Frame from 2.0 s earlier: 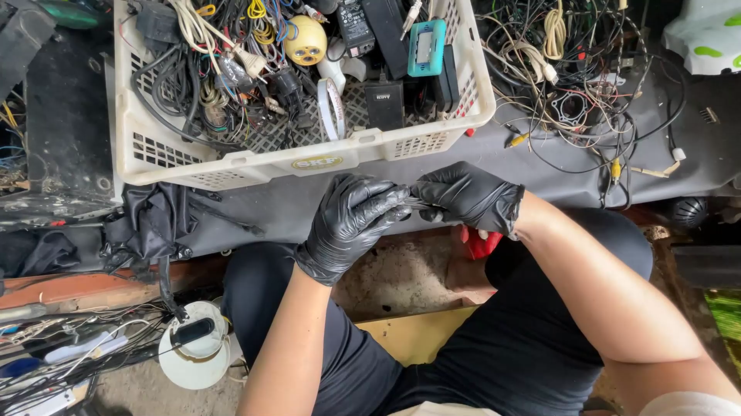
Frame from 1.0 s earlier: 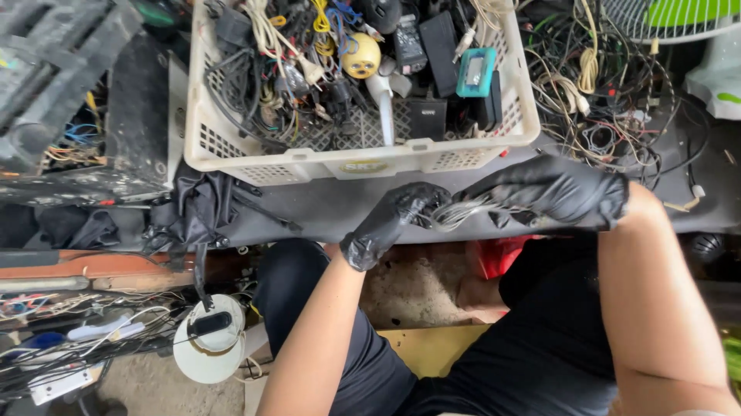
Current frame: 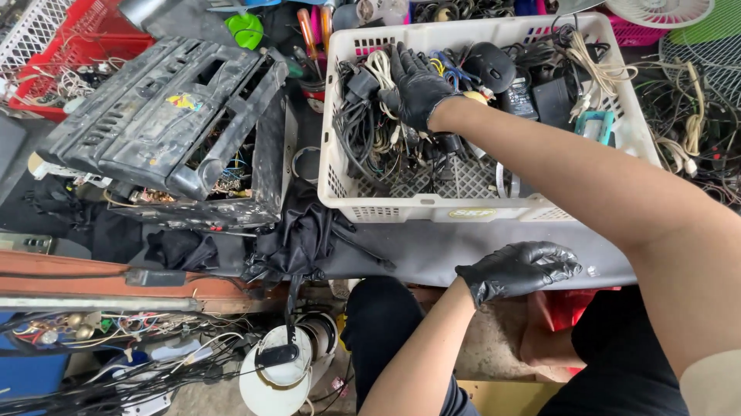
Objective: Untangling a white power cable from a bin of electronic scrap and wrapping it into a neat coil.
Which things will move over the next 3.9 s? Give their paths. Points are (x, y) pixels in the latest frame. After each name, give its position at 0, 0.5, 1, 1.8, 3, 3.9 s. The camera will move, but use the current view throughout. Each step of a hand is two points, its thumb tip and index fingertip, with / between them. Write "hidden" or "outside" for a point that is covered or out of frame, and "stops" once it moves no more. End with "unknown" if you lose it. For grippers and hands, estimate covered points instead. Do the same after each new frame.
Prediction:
tangled white cable: (675, 154) (675, 154) (675, 154) (668, 154) (635, 220) (634, 233)
left hand: (573, 270)/(574, 256) (561, 261)/(564, 247) (562, 250)/(549, 277) (598, 261)/(607, 251) (610, 231)/(616, 222) (636, 247)/(621, 246)
right hand: (381, 92)/(390, 49) (413, 58)/(411, 19) outside/(735, 51) (672, 175)/(668, 158) (678, 181)/(674, 176) (648, 228)/(640, 232)

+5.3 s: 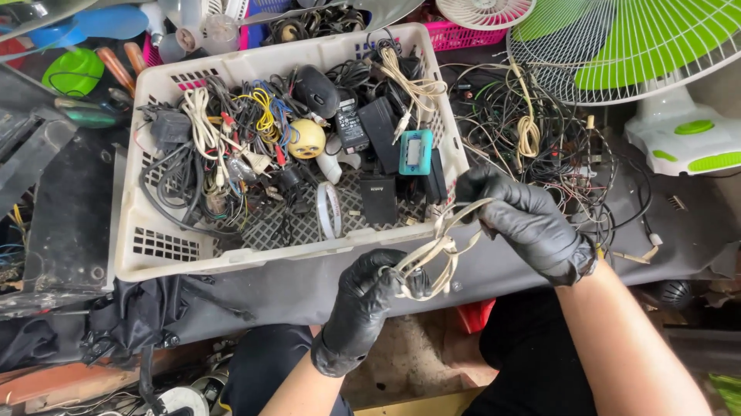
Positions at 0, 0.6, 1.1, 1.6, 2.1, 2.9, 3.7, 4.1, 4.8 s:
tangled white cable: (430, 261) (439, 263) (420, 272) (460, 312) (464, 276) (441, 285) (440, 298) (438, 285) (439, 284)
left hand: (395, 272)/(411, 260) (426, 286)/(415, 276) (413, 287)/(383, 303) (439, 281)/(440, 272) (395, 269)/(412, 264) (431, 287)/(419, 251) (438, 294)/(432, 268) (419, 281)/(429, 258) (434, 279)/(434, 257)
right hand: (488, 209)/(489, 230) (473, 223)/(456, 231) (466, 235)/(450, 228) (454, 272)/(445, 274) (506, 227)/(493, 235) (446, 282)/(435, 259) (451, 278)/(450, 274) (465, 294)/(470, 295) (456, 266)/(469, 269)

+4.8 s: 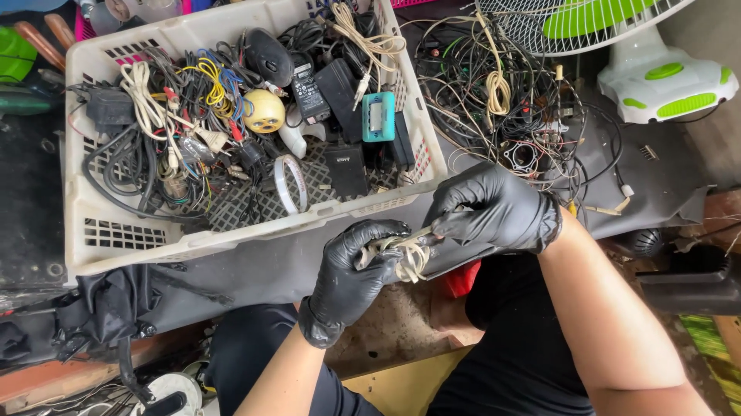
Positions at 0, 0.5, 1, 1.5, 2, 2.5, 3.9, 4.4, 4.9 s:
tangled white cable: (409, 252) (413, 240) (400, 227) (408, 209) (400, 239) (385, 154) (377, 197) (375, 216) (377, 217)
left hand: (405, 247)/(404, 225) (390, 251)/(395, 242) (396, 240)/(387, 230) (403, 248)/(393, 231) (384, 226)/(386, 227) (365, 192)/(368, 203) (395, 231)/(375, 194) (383, 224)/(369, 209) (343, 211)/(347, 207)
right hand: (423, 231)/(437, 234) (448, 203)/(472, 211) (423, 209)/(439, 222) (444, 151)/(445, 163) (395, 163)/(404, 168) (377, 94)/(382, 83) (388, 187)/(386, 185) (379, 201)/(370, 182) (410, 150)/(416, 169)

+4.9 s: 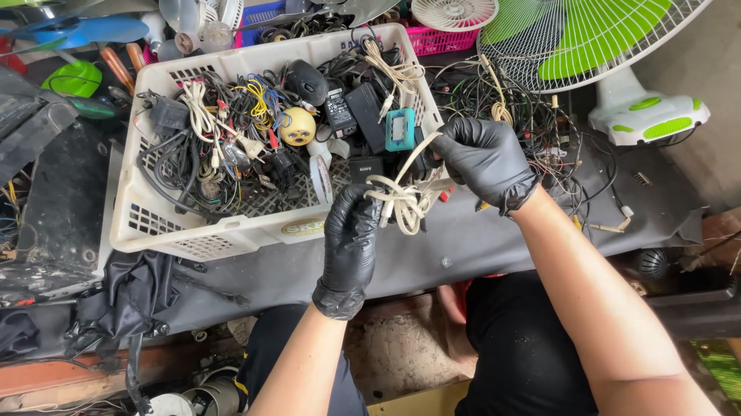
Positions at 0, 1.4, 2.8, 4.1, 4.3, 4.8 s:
left hand: (373, 193)/(376, 191) (409, 215)/(400, 185) (390, 202)/(377, 172) (400, 198)/(391, 180) stops
right hand: (433, 142)/(439, 158) (509, 120)/(516, 50) (440, 141)/(440, 141) (438, 149)/(440, 150) (440, 145)/(446, 142) (424, 157)/(425, 150)

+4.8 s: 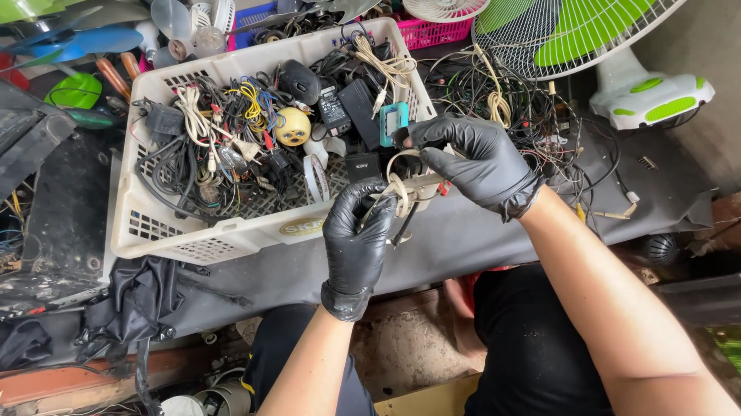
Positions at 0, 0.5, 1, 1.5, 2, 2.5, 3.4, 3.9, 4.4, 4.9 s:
tangled white cable: (402, 191) (402, 213) (410, 201) (413, 201) (401, 199) (402, 188) (412, 198) (407, 200) (395, 203) (394, 201)
left hand: (394, 197)/(383, 181) (399, 200)/(389, 185) (387, 201)/(383, 192) (372, 204)/(377, 191) (375, 196)/(370, 187) (390, 200)/(383, 182) (404, 202)/(396, 192) (408, 192)/(402, 183) (402, 197)/(394, 185) (412, 202)/(400, 186)
right hand: (415, 150)/(416, 143) (415, 197)/(411, 184) (447, 159)/(449, 166) (455, 135)/(461, 142) (421, 161)/(427, 177) (427, 145)/(428, 144) (428, 171)/(436, 184) (420, 175)/(423, 158) (417, 206)/(417, 192) (422, 203)/(427, 192)

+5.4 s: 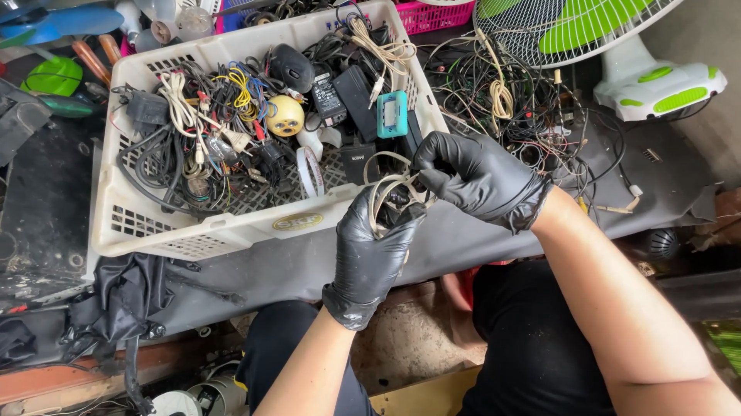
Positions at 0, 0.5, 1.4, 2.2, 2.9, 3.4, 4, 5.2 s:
tangled white cable: (394, 194) (393, 188) (394, 200) (385, 183) (399, 199) (413, 185) (400, 193) (387, 188)
left hand: (422, 197)/(408, 184) (414, 193)/(394, 199) (409, 200)/(399, 192) (404, 197)/(395, 191) (377, 185)/(386, 185) (391, 190)/(387, 184) (371, 201)/(374, 192) (367, 203)/(365, 178)
right hand: (419, 181)/(424, 180) (426, 174)/(426, 170) (419, 189)/(408, 165) (415, 180)/(408, 170) (419, 189)/(403, 169) (452, 115)/(444, 98) (448, 103)/(446, 87) (395, 176)/(384, 160)

